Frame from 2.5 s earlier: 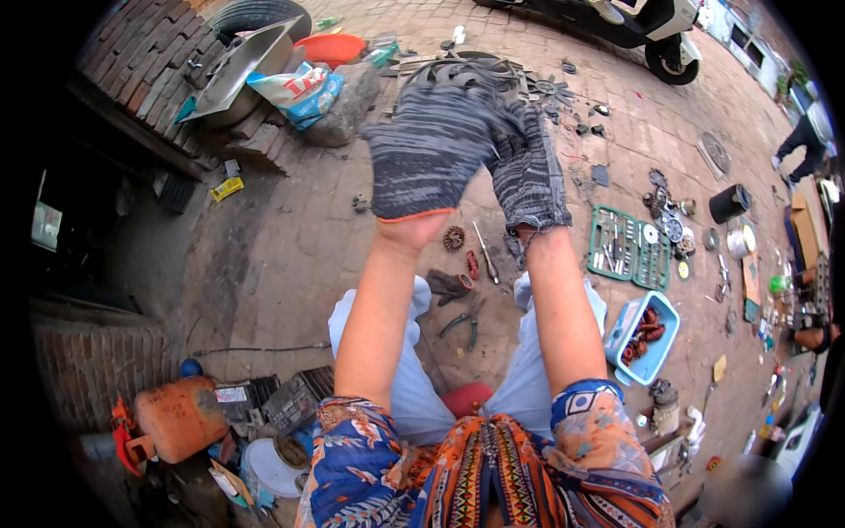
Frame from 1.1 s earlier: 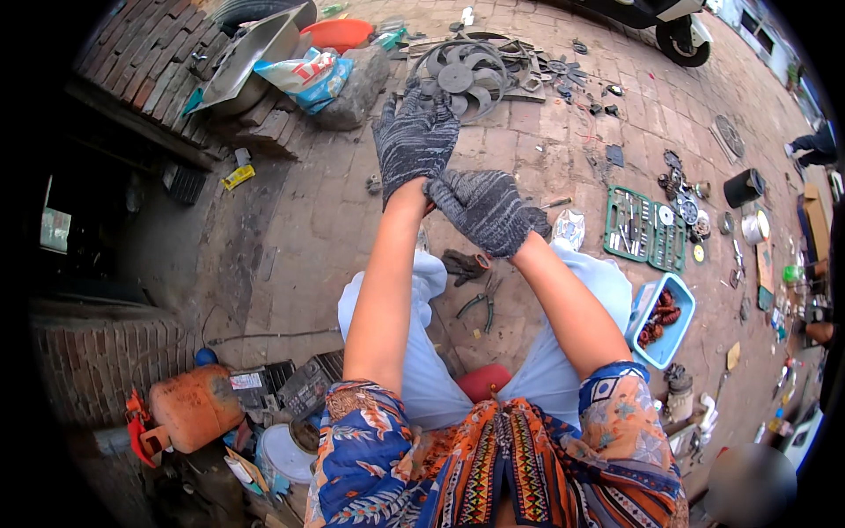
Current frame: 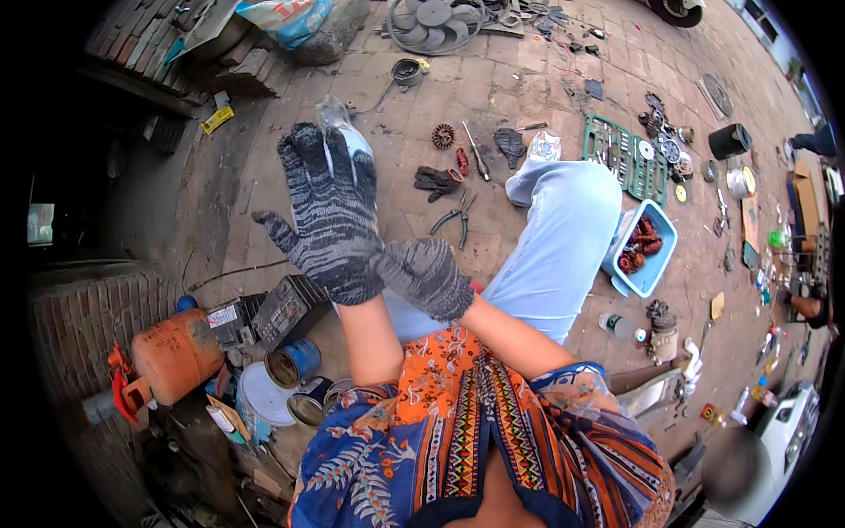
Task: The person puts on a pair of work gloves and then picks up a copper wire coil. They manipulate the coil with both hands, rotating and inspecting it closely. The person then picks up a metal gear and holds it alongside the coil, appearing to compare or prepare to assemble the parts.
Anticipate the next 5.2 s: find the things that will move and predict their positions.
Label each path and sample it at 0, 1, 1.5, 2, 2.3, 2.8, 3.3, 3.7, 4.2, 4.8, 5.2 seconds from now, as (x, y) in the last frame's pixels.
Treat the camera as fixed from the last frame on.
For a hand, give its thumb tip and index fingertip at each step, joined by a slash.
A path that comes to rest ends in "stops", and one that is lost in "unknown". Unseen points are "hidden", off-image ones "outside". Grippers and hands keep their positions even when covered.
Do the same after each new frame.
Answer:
copper wire coil: (462, 161) (462, 161) (462, 161) (462, 161) (462, 161) (462, 161) (466, 172) (464, 122) (464, 53) outside (665, 6)
gear-like metal motor rotor: (442, 136) (442, 136) (442, 136) (442, 136) (442, 136) (442, 136) (442, 136) (442, 136) (442, 136) (442, 136) (393, 107)
left hand: (273, 213)/(292, 147) (360, 274)/(357, 261) (430, 254)/(427, 229) (493, 277)/(502, 265) (500, 267)/(505, 243) (414, 167)/(418, 160) (412, 160)/(416, 156) (419, 101)/(421, 96) (463, 83)/(478, 90) (420, 98)/(412, 119) (373, 23)/(384, 18)
right hand: (378, 271)/(388, 264) (399, 268)/(399, 256) (495, 248)/(503, 216) (557, 295)/(559, 287) (570, 237)/(588, 210) (492, 126)/(493, 120) (462, 178)/(476, 175) (455, 134)/(456, 134) (478, 57)/(466, 56) (601, 3)/outside (662, 23)/(656, 6)

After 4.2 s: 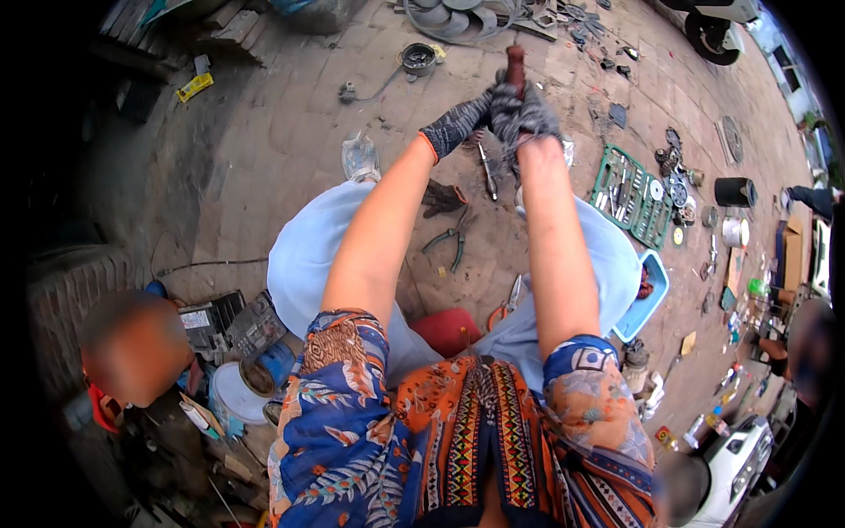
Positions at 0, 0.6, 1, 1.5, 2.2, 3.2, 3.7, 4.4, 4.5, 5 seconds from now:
copper wire coil: (515, 69) (729, 70) (777, 133) (781, 147) (700, 36) (542, 4) (557, 7) (524, 16) (523, 22) (517, 31)
gear-like metal motor rotor: (451, 145) (451, 145) (405, 106) (451, 85) (435, 81) (435, 81) hidden hidden hidden hidden
left hand: (499, 99)/(513, 109) (441, 102)/(426, 124) outside outside (368, 87)/(353, 103) (539, 35)/(555, 32) (500, 62)/(521, 34) (478, 71)/(493, 31) (485, 63)/(491, 27) (488, 48)/(498, 52)
right hand: (527, 75)/(513, 70) (699, 74)/(695, 51) (753, 127)/(755, 108) (759, 135)/(762, 120) (706, 63)/(673, 32) (574, 27)/(560, 17) (576, 31)/(584, 0) (541, 44)/outside (532, 42)/outside (501, 45)/(513, 18)

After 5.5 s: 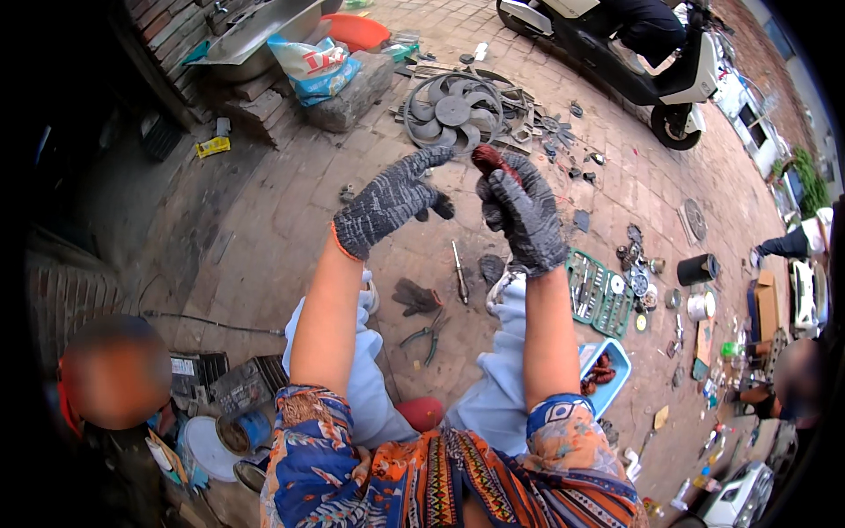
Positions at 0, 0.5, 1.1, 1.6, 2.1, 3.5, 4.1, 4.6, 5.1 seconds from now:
copper wire coil: (495, 165) (485, 199) (499, 174) (491, 178) (489, 176) (479, 192) (473, 234) (479, 176) (485, 166)
left hand: (444, 189)/(452, 159) (451, 195)/(483, 167) (469, 184)/(464, 151) (444, 162)/(453, 137) (446, 168)/(461, 147) (443, 173)/(457, 160) (452, 208)/(463, 189) (445, 176)/(465, 160) (427, 155)/(462, 162)
right hand: (494, 176)/(487, 168) (472, 202)/(471, 188) (485, 185)/(490, 175) (487, 187)/(485, 178) (493, 184)/(488, 176) (495, 199)/(479, 185) (480, 247)/(475, 204) (474, 201)/(472, 174) (482, 194)/(497, 173)

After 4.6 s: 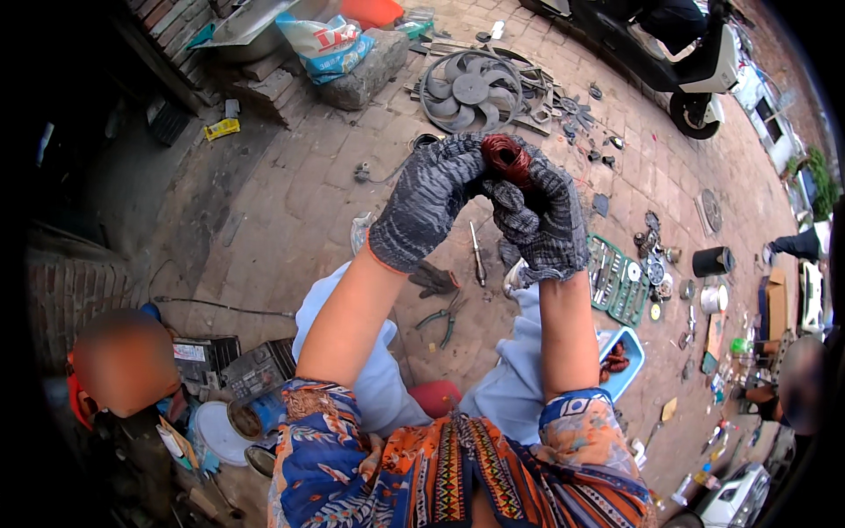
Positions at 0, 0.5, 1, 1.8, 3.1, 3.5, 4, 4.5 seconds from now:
copper wire coil: (507, 158) (513, 148) (505, 201) (531, 158) (509, 179) (470, 236) (502, 162) (509, 165)
left hand: (472, 158)/(493, 141) (452, 135)/(491, 143) (485, 217)/(487, 154) (491, 199)/(506, 177) (448, 178)/(470, 162) (462, 189)/(467, 180) (474, 207)/(477, 191) (468, 188)/(477, 187)
right hand: (501, 185)/(499, 156) (508, 178)/(524, 156) (491, 229)/(523, 186) (515, 178)/(535, 143) (536, 175)/(491, 180) (474, 240)/(467, 223) (492, 176)/(506, 150) (517, 178)/(511, 162)

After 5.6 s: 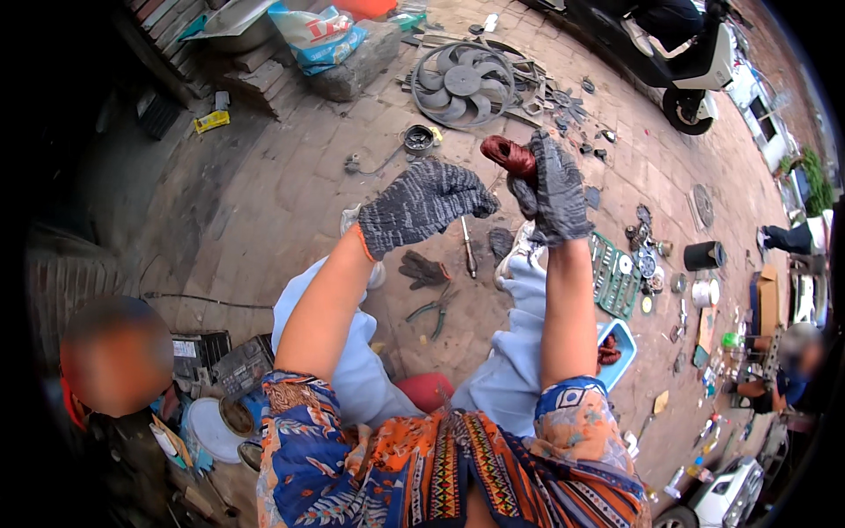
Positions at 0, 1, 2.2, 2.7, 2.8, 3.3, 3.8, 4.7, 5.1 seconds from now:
copper wire coil: (510, 156) (499, 165) (487, 142) (484, 210) (479, 210) (498, 214) (498, 217) (495, 157) (490, 221)
left hand: (479, 197)/(483, 201) (485, 176)/(489, 148) (468, 150)/(472, 140) (451, 172)/(465, 172) (455, 168)/(461, 171) (444, 150)/(455, 152) (453, 171)/(457, 178) (464, 180)/(469, 186) (448, 158)/(455, 174)
right hand: (505, 171)/(522, 143) (493, 194)/(504, 149) (503, 161)/(497, 139) (518, 190)/(503, 192) (510, 198)/(502, 201) (521, 187)/(510, 188) (510, 179)/(493, 179) (508, 160)/(511, 157) (511, 198)/(508, 190)

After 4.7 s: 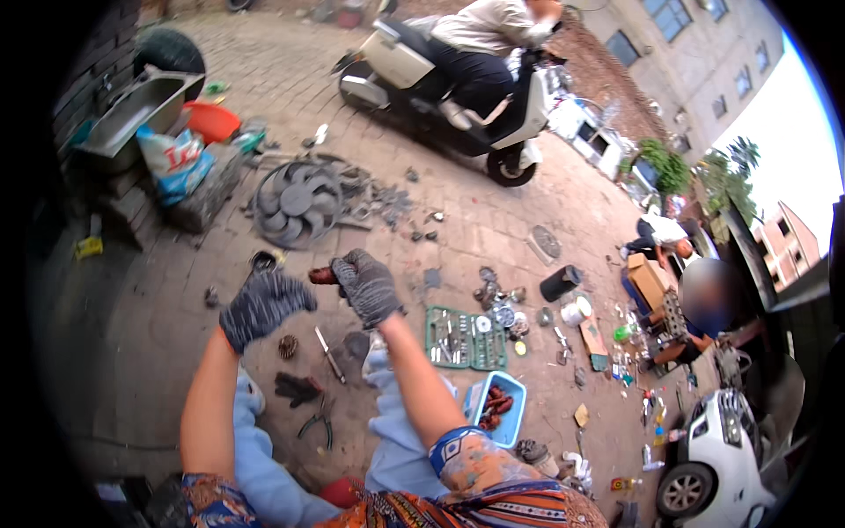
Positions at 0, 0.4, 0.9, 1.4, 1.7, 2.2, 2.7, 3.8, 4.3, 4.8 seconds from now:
copper wire coil: (325, 275) (332, 328) (328, 317) (336, 266) (332, 268) (336, 296) (315, 311) (343, 245) (342, 251) (353, 261)
left hand: (303, 299)/(309, 303) (288, 283)/(296, 295) (289, 278)/(294, 292) (311, 301)/(319, 307) (308, 294)/(318, 295) (290, 297)/(295, 305) (287, 296)/(296, 293) (293, 248)/(316, 239) (322, 245)/(332, 229) (320, 279)/(330, 275)
right hand: (336, 275)/(338, 272) (343, 305)/(339, 299) (342, 290)/(339, 296) (347, 272)/(344, 284) (347, 262)/(339, 276) (336, 297)/(338, 282) (325, 319)/(322, 299) (367, 244)/(347, 248) (359, 253)/(355, 240) (368, 262)/(356, 262)

